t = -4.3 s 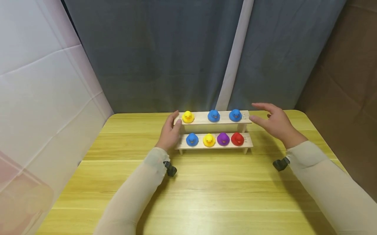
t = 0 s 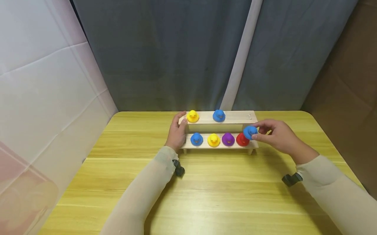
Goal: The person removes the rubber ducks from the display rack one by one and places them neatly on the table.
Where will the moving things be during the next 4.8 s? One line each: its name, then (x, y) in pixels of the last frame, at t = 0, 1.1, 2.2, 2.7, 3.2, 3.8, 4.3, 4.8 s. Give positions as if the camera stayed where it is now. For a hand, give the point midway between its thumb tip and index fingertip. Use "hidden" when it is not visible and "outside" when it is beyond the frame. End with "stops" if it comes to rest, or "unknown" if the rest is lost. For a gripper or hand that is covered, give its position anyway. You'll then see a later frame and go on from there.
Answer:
blue rubber duck: (250, 133) (248, 151) (245, 158) (245, 159) (245, 162) stops
right hand: (243, 132) (240, 151) (236, 157) (236, 158) (235, 161) (236, 163) (237, 163) (236, 153)

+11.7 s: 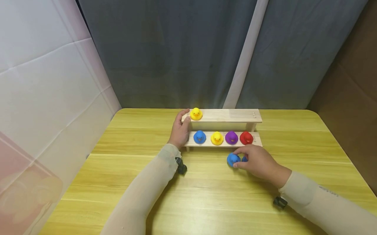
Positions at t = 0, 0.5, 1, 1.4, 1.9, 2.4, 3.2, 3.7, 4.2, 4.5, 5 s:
right hand: (225, 161) (224, 160) (223, 161) (223, 162) (224, 151) (241, 122) (245, 111) (242, 111) stops

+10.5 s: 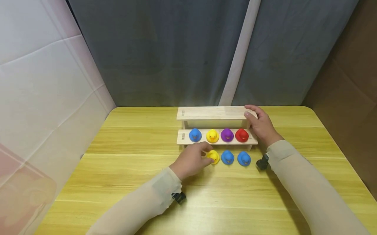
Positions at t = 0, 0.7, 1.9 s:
left hand: (205, 155) (193, 135) (188, 134)

